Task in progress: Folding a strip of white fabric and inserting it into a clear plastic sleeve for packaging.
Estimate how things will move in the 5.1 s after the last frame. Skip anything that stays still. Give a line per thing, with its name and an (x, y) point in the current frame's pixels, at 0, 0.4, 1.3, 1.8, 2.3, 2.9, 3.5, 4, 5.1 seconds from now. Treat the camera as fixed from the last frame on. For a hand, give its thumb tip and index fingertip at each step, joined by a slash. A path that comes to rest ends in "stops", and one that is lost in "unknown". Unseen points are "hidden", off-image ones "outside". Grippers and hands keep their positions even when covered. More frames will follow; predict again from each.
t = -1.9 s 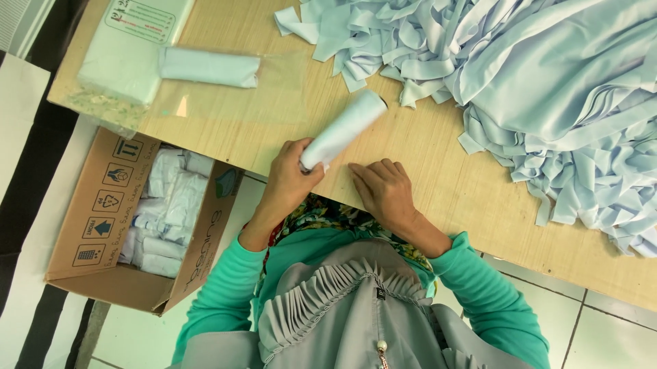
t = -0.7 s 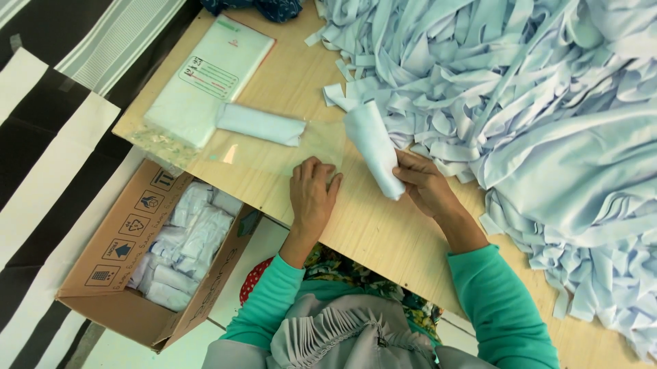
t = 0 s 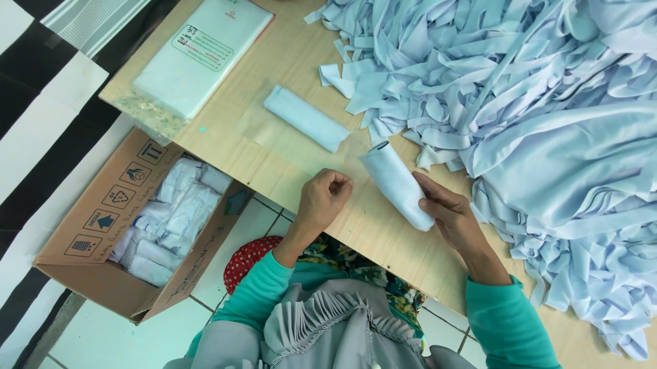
rolled white fabric strip: (398, 186) (394, 209) (364, 186) (346, 167) (327, 165) (312, 153) (293, 146) (269, 135) (270, 134)
rolled white fabric strip: (306, 118) (309, 119) (306, 123) (301, 121) (292, 120) (284, 116) (280, 117) (284, 113) (291, 113)
clear plastic sleeve: (306, 139) (309, 141) (309, 142) (304, 145) (304, 147) (296, 142) (291, 138) (295, 134) (300, 139)
left hand: (351, 185)/(346, 186) (353, 185)/(349, 187) (356, 185)/(354, 185) (360, 191)/(358, 190) (356, 190)/(354, 189) (354, 190)/(352, 190) (328, 166)/(327, 149) (332, 161)/(328, 130) (341, 205)/(338, 140)
right hand: (421, 204)/(417, 174) (420, 217)/(403, 197) (390, 192)/(378, 181) (372, 178)/(364, 165) (355, 171)/(348, 173) (352, 173)/(342, 161) (343, 163)/(352, 154) (337, 166)/(342, 161) (341, 175)/(356, 189)

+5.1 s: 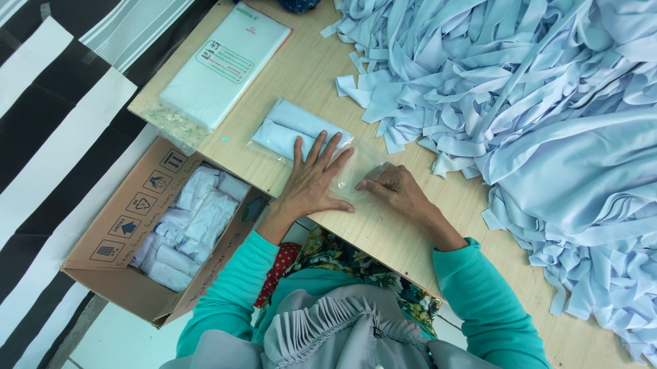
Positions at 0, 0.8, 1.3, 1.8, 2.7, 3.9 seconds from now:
rolled white fabric strip: (288, 142) (318, 157) (322, 160) (324, 162) (325, 157) (318, 159)
rolled white fabric strip: (310, 123) (345, 155) (349, 159) (351, 161) (351, 156) (344, 151)
clear plastic sleeve: (318, 148) (332, 174) (337, 178) (336, 179) (339, 175) (336, 173)
left hand: (357, 212)/(353, 148) (327, 205)/(341, 185) (336, 214)/(346, 206) (333, 224)/(341, 217) (326, 213)/(338, 205) (342, 221)/(356, 209)
right hand: (358, 182)/(372, 195) (359, 218)/(343, 190) (360, 218)/(346, 213) (366, 215)/(355, 213) (359, 197)/(360, 200) (368, 200)/(365, 198)

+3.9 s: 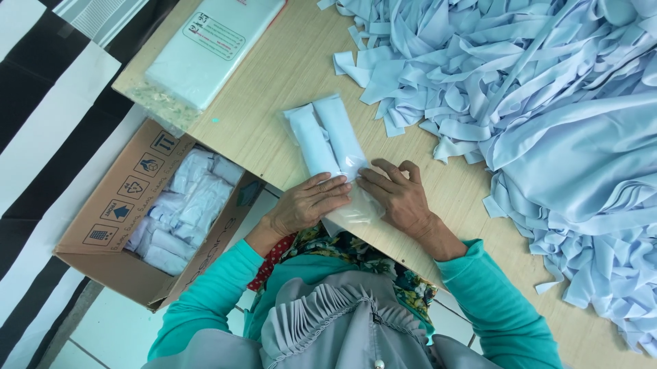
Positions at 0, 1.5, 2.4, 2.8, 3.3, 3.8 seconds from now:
rolled white fabric strip: (313, 144) (321, 154) (314, 152) (317, 145) (317, 136) (315, 135)
clear plastic sleeve: (332, 158) (333, 151) (327, 148) (331, 145) (332, 136) (329, 134)
left hand: (337, 209)/(352, 196) (304, 166)/(314, 175) (357, 194)/(356, 164) (335, 182)/(345, 148) (329, 173)/(336, 138) (322, 159)/(325, 135)
right hand: (365, 187)/(361, 184) (366, 146)/(365, 157) (358, 135)/(361, 143) (362, 135)/(361, 144) (338, 178)/(335, 140) (342, 154)/(339, 142)

